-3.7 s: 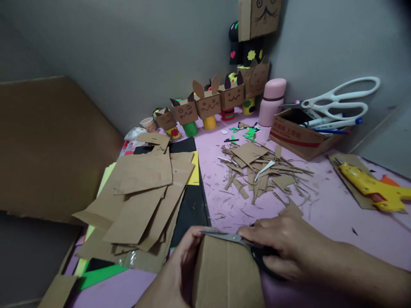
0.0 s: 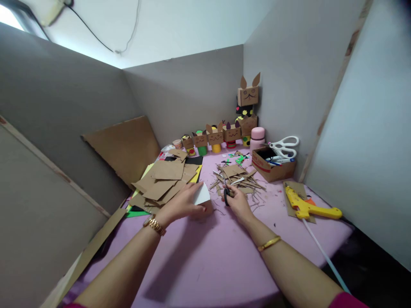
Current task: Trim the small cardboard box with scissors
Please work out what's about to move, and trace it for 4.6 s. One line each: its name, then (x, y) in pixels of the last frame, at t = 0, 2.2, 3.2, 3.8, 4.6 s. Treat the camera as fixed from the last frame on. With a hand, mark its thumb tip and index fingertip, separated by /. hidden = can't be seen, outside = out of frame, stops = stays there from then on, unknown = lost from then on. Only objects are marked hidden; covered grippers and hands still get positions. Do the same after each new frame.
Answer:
small cardboard box with a white side: (202, 202) (196, 210) (193, 210) stops
black-handled scissors: (225, 193) (224, 196) (215, 200) (219, 204) (218, 207)
left hand: (204, 209)/(204, 184) (198, 208)/(190, 187) (186, 213)/(196, 193) (183, 212)/(190, 192) (188, 214)/(191, 194)
right hand: (222, 189)/(222, 186) (220, 191)/(220, 189) (208, 207)/(209, 197) (214, 215)/(213, 207) (214, 216)/(218, 211)

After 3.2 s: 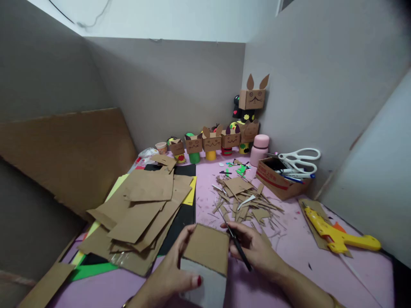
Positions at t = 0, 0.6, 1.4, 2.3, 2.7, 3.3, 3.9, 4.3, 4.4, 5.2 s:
small cardboard box with a white side: (205, 264) (198, 262) (203, 261) (202, 262) (201, 263) (207, 268) (206, 267) (206, 268) (206, 268) (211, 270)
black-handled scissors: (233, 237) (236, 240) (236, 246) (238, 248) (239, 249) (237, 251) stops
left hand: (200, 281)/(202, 226) (192, 277)/(192, 224) (204, 283)/(196, 229) (201, 281)/(195, 229) (200, 286)/(195, 229) (207, 295)/(204, 235) (206, 290)/(202, 235) (206, 299)/(203, 237) (205, 296)/(202, 237) (208, 300)/(206, 240)
right hand: (226, 252)/(222, 231) (233, 262)/(227, 247) (233, 265)/(236, 254) (235, 263)/(238, 255) (236, 261)/(237, 254) (235, 269)/(239, 261) (235, 266)/(237, 257) (237, 263)/(236, 256) (236, 263)/(234, 253) (237, 261)/(234, 258)

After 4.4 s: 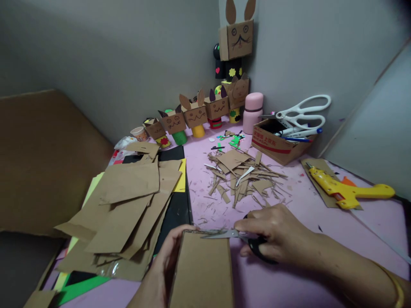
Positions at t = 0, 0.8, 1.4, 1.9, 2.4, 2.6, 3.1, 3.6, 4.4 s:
small cardboard box with a white side: (203, 275) (210, 276) (210, 275) (214, 274) (211, 274) (210, 276) (204, 271) (220, 277) (222, 278)
left hand: outside/(195, 234) outside/(201, 235) outside/(204, 234) outside/(206, 235) outside/(202, 232) outside/(202, 235) outside/(194, 229) outside/(209, 236) outside/(210, 239)
right hand: (240, 249)/(237, 238) (241, 247)/(237, 243) (245, 242)/(236, 241) (246, 246)/(242, 243) (248, 245)/(242, 242) (246, 244)/(241, 243) (251, 238)/(236, 229) (264, 251)/(234, 243) (261, 247)/(232, 244)

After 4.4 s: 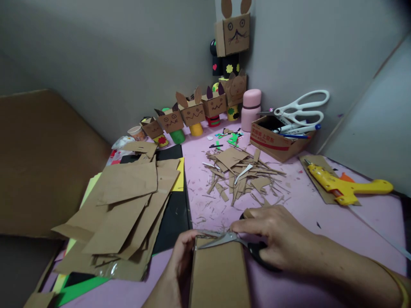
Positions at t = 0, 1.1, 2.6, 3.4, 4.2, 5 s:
small cardboard box with a white side: (220, 277) (224, 278) (227, 280) (229, 281) (228, 281) (205, 267)
black-handled scissors: (238, 238) (237, 239) (238, 241) (239, 242) (239, 241) (241, 214)
left hand: outside/(207, 239) outside/(214, 241) outside/(214, 243) outside/(214, 243) outside/(216, 242) outside/(192, 226)
right hand: (259, 245)/(230, 242) (265, 245)/(232, 238) (263, 246)/(235, 244) (266, 247)/(234, 244) (264, 245)/(231, 243) (234, 228)/(225, 217)

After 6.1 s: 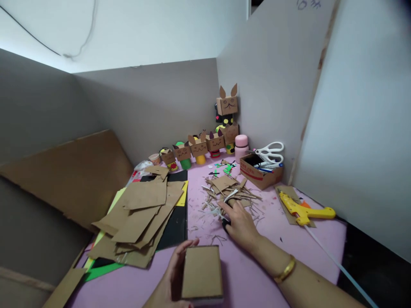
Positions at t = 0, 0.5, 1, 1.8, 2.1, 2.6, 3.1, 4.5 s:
small cardboard box with a white side: (202, 276) (199, 279) (199, 279) (199, 279) (199, 279) (199, 279) (199, 279) (192, 256)
black-handled scissors: (223, 217) (225, 216) (226, 213) (227, 211) (227, 210) (227, 210) (227, 211) (219, 237)
left hand: (184, 306)/(194, 243) (207, 218)/(202, 205) (216, 206)/(214, 201) (202, 197)/(200, 193) (211, 202)/(209, 199) (206, 196)/(203, 192) (198, 240)/(196, 216) (184, 264)/(190, 225)
right hand: (229, 222)/(218, 203) (230, 219)/(220, 199) (230, 218)/(220, 198) (227, 214)/(224, 196) (228, 214)/(224, 197) (228, 214)/(224, 198) (227, 213)/(226, 197) (222, 249)/(211, 240)

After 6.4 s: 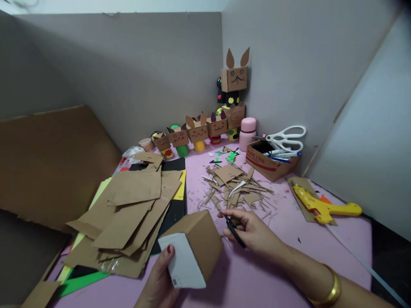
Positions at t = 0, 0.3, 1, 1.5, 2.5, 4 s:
small cardboard box with a white side: (191, 249) (188, 241) (177, 233) (179, 239) (187, 247) (209, 255)
left hand: (176, 246)/(176, 241) (171, 235)/(181, 226) (158, 230)/(168, 218) (164, 237)/(167, 224) (187, 262)/(173, 213) (200, 258)/(187, 218)
right hand: (220, 235)/(216, 218) (218, 238)/(215, 220) (218, 240)/(214, 223) (219, 234)/(216, 220) (224, 238)/(218, 215) (220, 244)/(219, 217)

